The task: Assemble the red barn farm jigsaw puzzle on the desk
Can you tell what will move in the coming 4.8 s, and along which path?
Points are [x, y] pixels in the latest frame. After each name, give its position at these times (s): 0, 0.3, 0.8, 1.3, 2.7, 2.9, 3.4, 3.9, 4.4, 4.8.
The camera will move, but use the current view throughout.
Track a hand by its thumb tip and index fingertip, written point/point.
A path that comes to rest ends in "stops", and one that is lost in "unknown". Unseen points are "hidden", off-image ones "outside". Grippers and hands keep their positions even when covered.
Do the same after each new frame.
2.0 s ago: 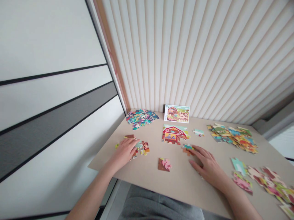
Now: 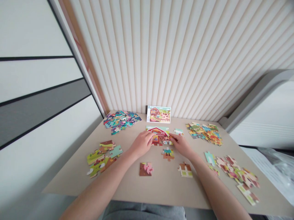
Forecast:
left hand: [152, 138]/[157, 135] [156, 145]/[162, 143] [155, 147]/[164, 144] [155, 146]/[165, 143] [162, 156]/[165, 153] [161, 155]/[164, 152] [162, 154]/[162, 155] [162, 155]/[162, 155] [154, 144]/[156, 143] [144, 137]/[147, 137]
right hand: [171, 137]/[167, 134] [170, 139]/[167, 136] [169, 140]/[166, 137] [171, 144]/[169, 140] [173, 159]/[172, 155] [173, 155]/[172, 151] [173, 155]/[169, 148] [173, 154]/[170, 148] [175, 148]/[172, 144] [176, 147]/[173, 143]

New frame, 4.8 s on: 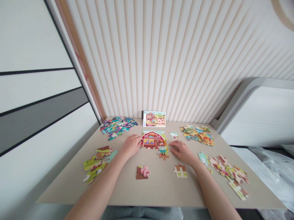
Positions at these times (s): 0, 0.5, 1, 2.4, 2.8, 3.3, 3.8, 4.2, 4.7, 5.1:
pink pig puzzle piece with green edge: hidden hidden hidden hidden hidden hidden hidden hidden [204, 172] [175, 173]
left hand: [140, 142]/[143, 141] [140, 142]/[143, 141] [145, 147]/[147, 146] [99, 157]/[102, 148] [100, 160]/[103, 151] [108, 163]/[112, 158] [118, 164]/[124, 157] [135, 180]/[140, 168] [136, 180]/[140, 167] [138, 178]/[142, 167]
right hand: [172, 150]/[169, 146] [172, 149]/[169, 147] [172, 149]/[169, 147] [171, 149]/[169, 148] [171, 149]/[169, 147] [171, 149]/[168, 147] [171, 149]/[168, 147] [189, 170]/[183, 164] [209, 179]/[208, 169] [181, 181]/[178, 169]

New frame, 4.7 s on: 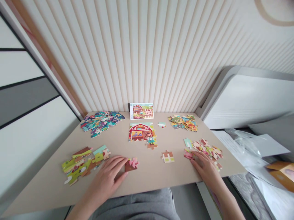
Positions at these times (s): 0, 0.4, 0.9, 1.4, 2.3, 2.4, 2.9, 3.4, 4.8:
pink pig puzzle piece with green edge: [189, 155] [162, 159] [143, 162] stops
left hand: [125, 172]/[129, 159] [126, 170]/[130, 159] [126, 170]/[131, 159] [126, 170]/[130, 160] [124, 171]/[129, 159] [125, 171]/[128, 160] [125, 171]/[128, 159] [124, 171]/[128, 159] [84, 173]/[83, 160]
right hand: [193, 160]/[192, 151] [169, 165]/[165, 156] [149, 165]/[144, 156] [142, 166]/[137, 159] [187, 152]/[184, 148] [199, 151]/[198, 146] [207, 151]/[206, 146] [211, 153]/[212, 147] [184, 150]/[183, 146]

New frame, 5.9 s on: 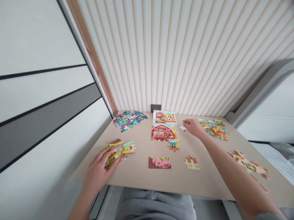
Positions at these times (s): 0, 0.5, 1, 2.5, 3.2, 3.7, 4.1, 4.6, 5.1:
farm reference picture card: [164, 117] [163, 117] [166, 110] [166, 112] stops
yellow-green puzzle piece: hidden hidden hidden [108, 150] [104, 150] [130, 146] [141, 144] [133, 139] [132, 137]
left hand: [117, 160]/[114, 149] [117, 161]/[114, 150] [117, 161]/[114, 150] [110, 155]/[108, 145] [102, 156]/[101, 147] [124, 151]/[126, 140] [138, 148]/[139, 139] [132, 142]/[132, 134] [99, 155]/[99, 145]
right hand: [184, 124]/[182, 123] [171, 115]/[173, 117] [175, 107]/[177, 109] [185, 135]/[184, 133] [183, 137]/[181, 134] [184, 135]/[181, 134] [186, 134]/[183, 132] [184, 136]/[182, 134] [155, 149]/[150, 146]

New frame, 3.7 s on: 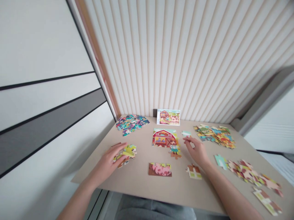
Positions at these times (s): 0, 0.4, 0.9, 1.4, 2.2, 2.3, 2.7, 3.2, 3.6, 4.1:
yellow-green puzzle piece: [130, 150] [142, 149] [136, 143] [138, 141] stops
green spotted puzzle piece: [106, 164] [106, 164] [106, 164] [106, 164] [106, 164] [106, 164] [106, 164] [108, 165] [108, 165] [112, 165]
left hand: [125, 155]/[127, 144] [139, 153]/[141, 143] [133, 146]/[134, 138] [100, 158]/[101, 148] [109, 159]/[109, 150] stops
right hand: [187, 141]/[183, 140] [189, 141]/[186, 139] [186, 142]/[184, 140] [156, 155]/[151, 151] [117, 167]/[117, 159] [112, 168]/[114, 160] [109, 168]/[115, 160] [118, 160]/[117, 159] [111, 174]/[114, 161] [118, 172]/[117, 158]

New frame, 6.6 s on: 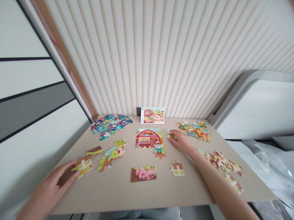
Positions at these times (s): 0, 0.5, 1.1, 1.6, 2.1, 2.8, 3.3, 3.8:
yellow-green puzzle piece: [120, 143] [120, 143] [120, 143] [120, 143] [120, 143] [122, 143] [122, 142] [142, 140]
white fence puzzle piece: [84, 166] [83, 166] [83, 167] [82, 174] [105, 181] stops
left hand: [75, 174]/[77, 162] [75, 173]/[77, 161] [74, 174]/[76, 163] [70, 187]/[73, 170] [99, 189]/[103, 171] [123, 148]/[123, 142] [125, 145]/[125, 138] [144, 144]/[147, 132]
right hand: [170, 138]/[170, 132] [175, 139]/[174, 134] [175, 138]/[173, 135] [178, 140]/[175, 136] [177, 140]/[175, 138] [178, 139]/[176, 137] [182, 136]/[179, 136] [181, 137]/[178, 137]

